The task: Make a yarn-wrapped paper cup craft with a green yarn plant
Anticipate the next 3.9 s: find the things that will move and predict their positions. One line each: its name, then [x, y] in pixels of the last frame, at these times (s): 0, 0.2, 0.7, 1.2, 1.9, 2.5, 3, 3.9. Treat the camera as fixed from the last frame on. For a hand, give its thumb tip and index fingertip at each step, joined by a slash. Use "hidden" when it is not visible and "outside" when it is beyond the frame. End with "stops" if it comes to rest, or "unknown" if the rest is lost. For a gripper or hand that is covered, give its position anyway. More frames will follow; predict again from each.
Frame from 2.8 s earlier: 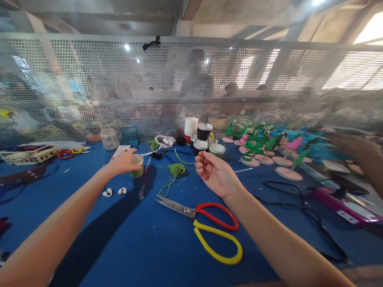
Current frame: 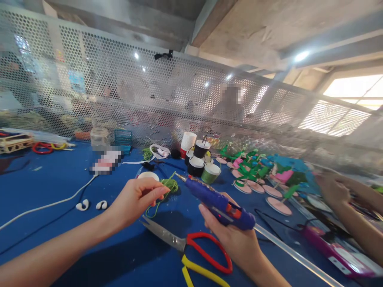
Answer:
short green yarn piece: [169, 180] [170, 181] [170, 180] [170, 180] [169, 179] [167, 176] [152, 167] [150, 165]
left hand: [169, 189]/[167, 199] [169, 191]/[166, 202] [169, 191]/[167, 203] [168, 191]/[169, 201] [166, 189]/[168, 199] [164, 184]/[167, 195] [150, 172]/[157, 175] [149, 173]/[154, 175]
right hand: [202, 208]/[203, 208] [201, 208]/[203, 211] [204, 205]/[207, 215] [203, 207]/[206, 215] [205, 205]/[206, 214] [203, 207]/[206, 213] [202, 211]/[203, 216] [200, 209]/[203, 215]

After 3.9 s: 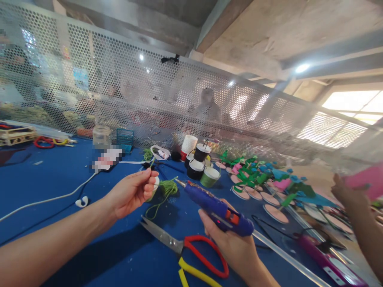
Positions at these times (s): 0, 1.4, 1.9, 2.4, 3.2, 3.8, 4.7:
blue hot glue gun: [215, 207] [217, 206] [218, 207] [221, 205] [219, 199] [218, 194] [226, 185]
short green yarn piece: [153, 165] [153, 164] [152, 165] [158, 187] [156, 201] [157, 207] [155, 194]
left hand: [151, 173]/[157, 174] [150, 172]/[156, 174] [151, 173]/[157, 175] [154, 171]/[159, 178] [161, 181]/[158, 192] [163, 186]/[160, 196] [157, 169]/[156, 179]
right hand: [201, 211]/[203, 217] [202, 213]/[202, 213] [202, 210]/[206, 218] [205, 210]/[208, 223] [202, 208]/[203, 218] [202, 207]/[201, 217] [215, 189]/[219, 197]

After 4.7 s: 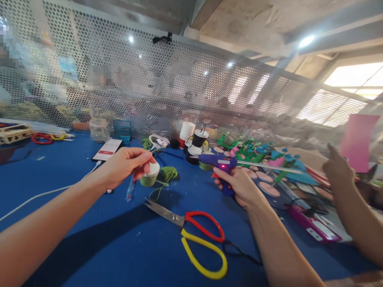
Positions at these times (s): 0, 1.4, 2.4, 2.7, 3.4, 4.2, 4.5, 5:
blue hot glue gun: [220, 166] [208, 194] stops
short green yarn piece: [154, 179] [160, 173] [154, 154] [154, 154] [153, 157] stops
left hand: [154, 155]/[154, 164] [161, 169]/[158, 175] [149, 155]/[147, 157] [149, 156]/[147, 157] [148, 161]/[146, 162] [146, 162]/[145, 162] [143, 170]/[145, 165] [145, 175]/[144, 172]
right hand: [210, 171]/[214, 177] [186, 166]/[185, 170] [162, 156]/[159, 157] [159, 156]/[159, 158] [157, 160]/[157, 162] stops

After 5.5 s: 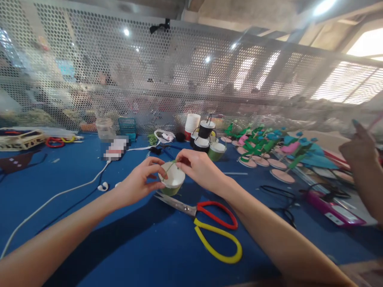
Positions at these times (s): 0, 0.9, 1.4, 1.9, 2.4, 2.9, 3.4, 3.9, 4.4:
green yarn-wrapped paper cup: [172, 179] [173, 206] [174, 207] [173, 206] stops
short green yarn piece: [171, 165] [172, 195] [173, 196] [174, 198] [180, 206] [182, 205] [181, 205] [183, 205] [184, 208]
left hand: [164, 184]/[165, 181] [165, 215]/[165, 213] [164, 214]/[165, 214] [163, 214]/[166, 215] [163, 213]/[168, 218] [163, 213]/[168, 218] [163, 212]/[168, 217] [163, 211]/[168, 216] [160, 210]/[168, 215]
right hand: [178, 164]/[177, 165] [179, 189]/[179, 190] [181, 189]/[180, 191] [181, 194]/[177, 188] [183, 195]/[180, 197] [183, 193]/[179, 195] [183, 192]/[180, 193] [184, 191]/[181, 192] [185, 189]/[181, 191]

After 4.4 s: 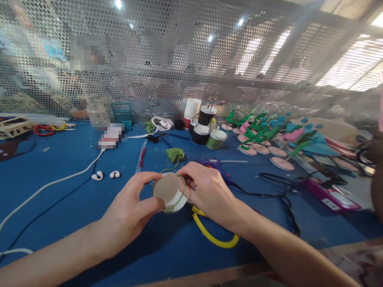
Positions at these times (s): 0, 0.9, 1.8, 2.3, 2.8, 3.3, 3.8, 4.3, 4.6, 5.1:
green yarn-wrapped paper cup: [171, 193] [170, 193] [170, 193] [169, 194] [169, 194] [168, 193] [168, 193] [169, 193] [169, 185] [169, 183]
left hand: [155, 200]/[163, 205] [155, 200]/[163, 206] [157, 201]/[163, 201] [158, 201]/[162, 205] [157, 200]/[160, 205] [156, 199]/[160, 206] [156, 198]/[159, 205] [158, 200]/[165, 191] [158, 201]/[161, 185] [142, 179]/[140, 198]
right hand: [181, 178]/[177, 180] [181, 179]/[176, 181] [180, 178]/[176, 181] [179, 179]/[175, 181] [180, 179]/[175, 181] [179, 179]/[174, 182] [180, 179]/[174, 182] [178, 178]/[174, 181] [182, 173]/[177, 177] [185, 170]/[177, 175]

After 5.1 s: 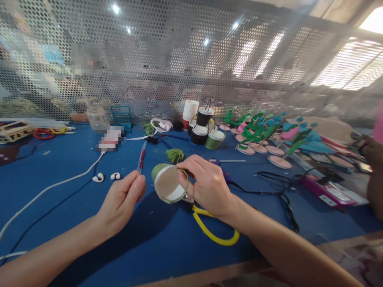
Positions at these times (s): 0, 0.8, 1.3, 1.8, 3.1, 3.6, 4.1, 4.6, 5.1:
green yarn-wrapped paper cup: [169, 183] [168, 190] [165, 190] [162, 187] [171, 186] [169, 187] stops
short green yarn piece: [182, 195] [172, 189] [168, 184] [165, 171] [178, 184] [176, 186] [177, 185] [174, 182] [169, 181]
left hand: [143, 179]/[141, 197] [159, 199]/[159, 202] [158, 200]/[157, 203] [156, 195]/[155, 198] [162, 197]/[167, 190] [162, 197]/[162, 200] stops
right hand: [184, 170]/[177, 174] [178, 177]/[175, 178] [175, 178]/[168, 178] [180, 156]/[180, 165] [174, 170]/[175, 175] [175, 172]/[175, 176] stops

